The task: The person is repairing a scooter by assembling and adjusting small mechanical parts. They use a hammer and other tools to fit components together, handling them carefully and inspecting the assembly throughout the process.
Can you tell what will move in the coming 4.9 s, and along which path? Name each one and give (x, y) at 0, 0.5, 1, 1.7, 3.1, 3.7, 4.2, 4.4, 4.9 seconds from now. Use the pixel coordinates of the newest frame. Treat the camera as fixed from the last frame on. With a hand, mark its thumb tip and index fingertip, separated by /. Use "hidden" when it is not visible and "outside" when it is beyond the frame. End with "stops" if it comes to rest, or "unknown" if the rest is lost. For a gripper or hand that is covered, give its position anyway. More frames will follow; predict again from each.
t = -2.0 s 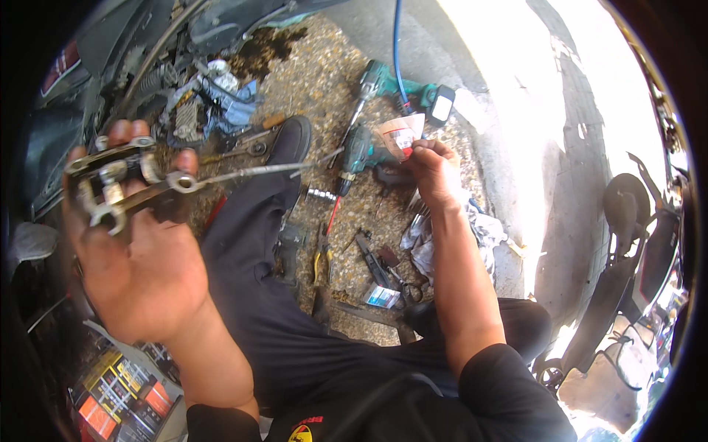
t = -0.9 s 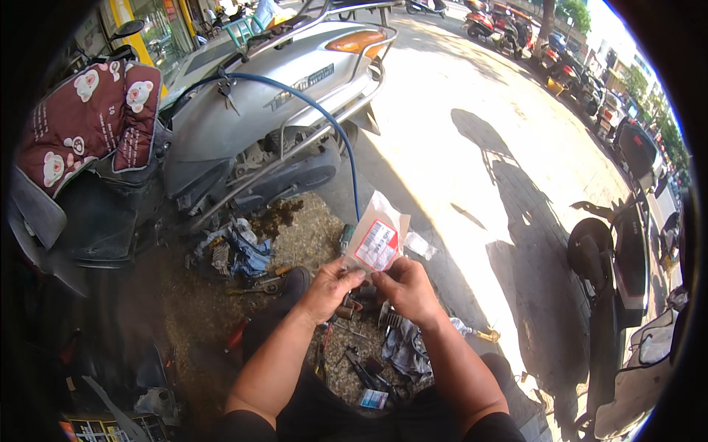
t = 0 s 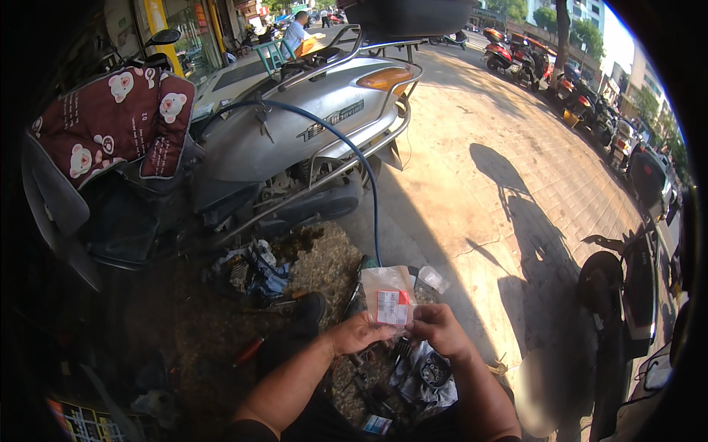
metal rocker arm assembly: hidden hidden hidden hidden (383, 287) (411, 285) (404, 293) (397, 297) (394, 301)
clear parts packet with red and white label: (388, 299) (391, 314) (389, 313) (380, 318) (328, 320) stops
left hand: (393, 332)/(406, 322) (398, 344)/(408, 339) (400, 343)/(411, 338) (395, 327)/(408, 321) (363, 273)/(372, 249) (397, 304)/(403, 240) (399, 307)/(398, 273) (388, 315)/(393, 293) (385, 318)/(385, 308)
right hand: (406, 325)/(408, 330) (410, 337)/(414, 341) (409, 335)/(408, 334) (431, 318)/(432, 322) (409, 311)/(405, 315) (443, 307)/(432, 312) (446, 304)/(431, 306) (441, 298)/(427, 301) (424, 305)/(413, 311)

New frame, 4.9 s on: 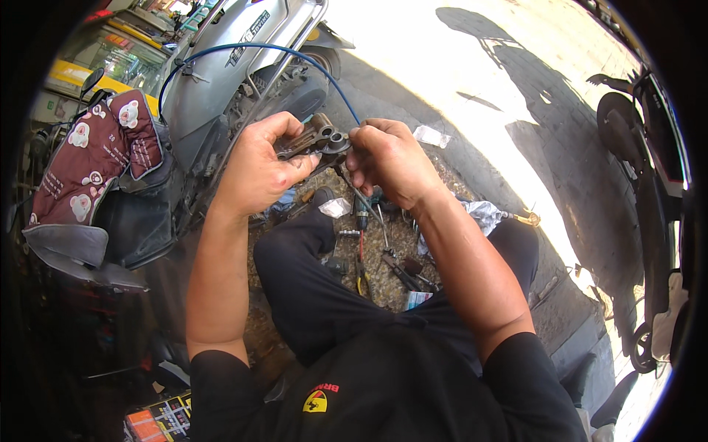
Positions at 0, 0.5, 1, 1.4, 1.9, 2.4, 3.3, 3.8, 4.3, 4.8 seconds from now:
metal rocker arm assembly: (316, 139) (314, 135) (314, 135) (316, 137) (309, 138) (300, 153) (279, 175) (262, 177) (269, 181) (260, 165)
long T-handle wrench: (363, 201) (377, 203) hidden hidden hidden hidden (351, 178) (321, 170) (316, 166) (324, 139)
yellow-handled pliers: (362, 281) (362, 281) (362, 281) (362, 281) (362, 281) (362, 281) (362, 281) (362, 281) (364, 282) (392, 221)
left hand: (314, 158)/(305, 148) (313, 153)/(305, 141) (319, 158)/(310, 138) (320, 159)/(313, 142) (324, 154)/(304, 128) (303, 161)/(309, 144) (276, 168)/(272, 160) (255, 174)/(253, 163) (265, 185)/(258, 173) (256, 160)/(249, 152)
right hand: (353, 133)/(348, 145) (353, 130)/(350, 144) (345, 136)/(343, 151) (344, 132)/(343, 149) (339, 131)/(340, 151) (323, 140)/(325, 164) (431, 204)/(429, 207) (379, 276)/(379, 274) (377, 291)/(378, 290) (396, 234)/(403, 232)

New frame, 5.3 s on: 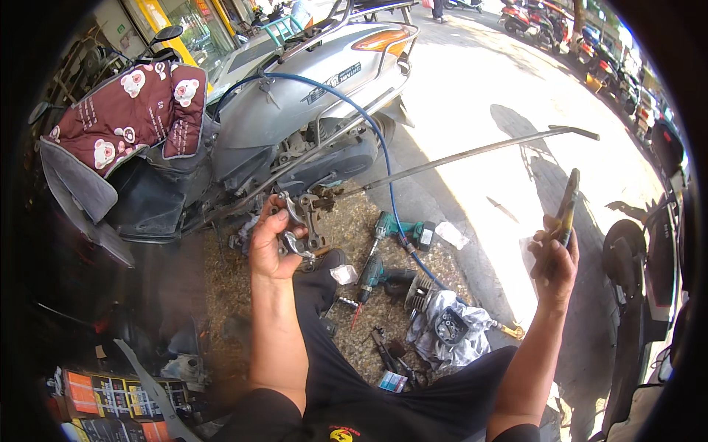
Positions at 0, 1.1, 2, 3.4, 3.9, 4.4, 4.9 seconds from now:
metal rocker arm assembly: (302, 224) (324, 250) (350, 263) (322, 264) (322, 257) (317, 261) (313, 268)
long T-handle wrench: (454, 158) (430, 145) (480, 195) (455, 175) (426, 184) (423, 194) (434, 186)
yellow-handled pliers: (562, 221) (601, 134) (604, 93) (570, 191) (637, 163) (630, 167) (661, 170)
left hand: (282, 213)/(279, 202) (306, 238)/(313, 228) (331, 253)/(335, 237) (299, 253)/(302, 236) (301, 250)/(306, 234) (301, 253)/(302, 238) (289, 260)/(302, 241)
right hand: (554, 241)/(550, 221) (602, 188)/(589, 146) (605, 132)/(592, 112) (575, 243)/(566, 223) (629, 213)/(619, 176) (621, 187)/(612, 173) (645, 182)/(635, 168)

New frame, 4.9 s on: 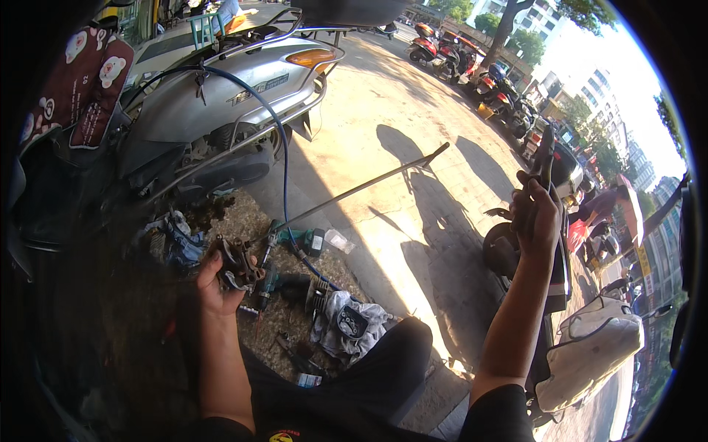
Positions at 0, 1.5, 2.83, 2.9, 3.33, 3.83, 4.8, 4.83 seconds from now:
metal rocker arm assembly: (240, 265) (242, 268) (246, 277) (245, 278) (229, 275) (211, 261) (225, 268) (225, 268)
long T-handle wrench: (354, 189) (361, 231) (356, 249) (355, 249) (351, 233) (320, 231) (327, 238) (325, 238)
yellow-handled pliers: (542, 177) (475, 180) (459, 213) (460, 212) (491, 208) (516, 228) (459, 238) (461, 237)
left hand: (216, 258)/(228, 238) (221, 248)/(229, 241) (222, 247)/(226, 253) (221, 248)/(227, 253) (201, 249)/(205, 249) (188, 241)/(194, 240) (202, 245)/(205, 248) (201, 245)/(205, 247)
right hand: (527, 185)/(520, 177) (465, 199)/(459, 195) (451, 222)/(445, 218) (449, 221)/(444, 217) (474, 216)/(470, 210) (506, 222)/(497, 221) (459, 245)/(451, 246) (461, 245)/(453, 245)

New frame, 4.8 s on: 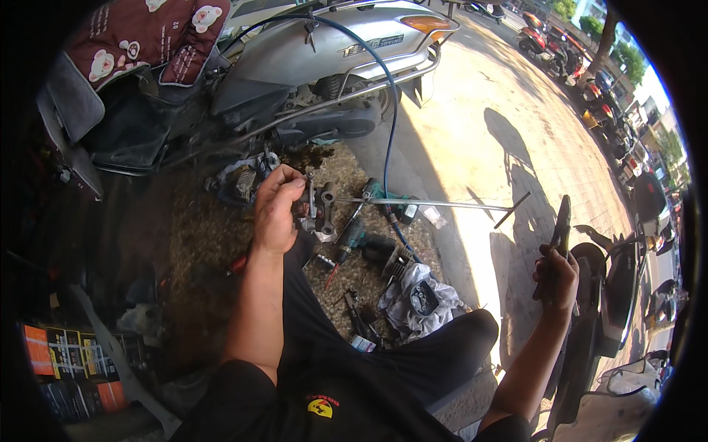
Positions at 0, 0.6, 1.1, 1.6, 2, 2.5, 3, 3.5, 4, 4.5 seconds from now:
metal rocker arm assembly: (317, 209) (324, 210) (329, 213) (327, 217) (329, 226) (330, 229) (347, 238) (336, 229) (340, 233) (343, 236)
long T-handle wrench: (429, 202) (423, 209) (424, 224) (426, 234) (428, 237) (423, 237) (437, 246) (427, 240) (447, 236) (446, 240)
yellow-handled pliers: (560, 239) (452, 284) (409, 291) (372, 296) stops
left hand: (298, 181)/(301, 185) (303, 174)/(306, 183) (300, 165)/(315, 184) (304, 173)/(313, 188) (325, 194)/(320, 197) (323, 196)/(321, 193) (339, 208)/(337, 205) (328, 202)/(324, 200) (330, 203)/(329, 203) (335, 204)/(332, 204)
right hand: (554, 248)/(546, 246) (442, 291)/(443, 293) (474, 263)/(472, 258) (525, 254)/(508, 251) (509, 257)/(505, 249) (502, 256)/(498, 248) (523, 260)/(517, 243) (535, 243)/(523, 231) (500, 233)/(480, 224) (487, 236)/(482, 226)

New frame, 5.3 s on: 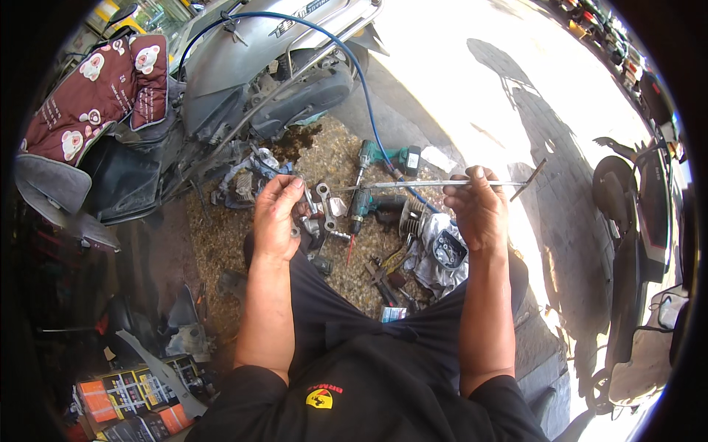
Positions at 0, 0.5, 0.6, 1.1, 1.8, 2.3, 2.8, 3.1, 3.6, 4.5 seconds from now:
metal rocker arm assembly: (317, 212) (321, 214) (324, 213) (320, 213) (327, 205) (339, 207) (344, 210) (345, 206) stops
long T-handle wrench: (431, 183) (429, 187) (433, 187) (421, 190) (437, 203) (388, 213) (386, 219) (386, 218) (384, 210) (389, 214)
left hand: (298, 180)/(300, 185) (304, 183)/(305, 186) (307, 184)/(307, 186) (301, 186)/(304, 185) (312, 184)/(310, 180) (321, 187)/(320, 182) (334, 190)/(329, 185) (336, 188)/(333, 193) (332, 177)/(329, 184) (330, 181)/(328, 190)
right hand: (473, 171)/(471, 162) (475, 173)/(473, 167) (481, 175)/(477, 166) (475, 177)/(470, 166) (415, 192)/(405, 190) (373, 198)/(369, 213) (366, 205)/(369, 208) (363, 203)/(375, 218) (363, 195)/(375, 208) (370, 198)/(367, 215)

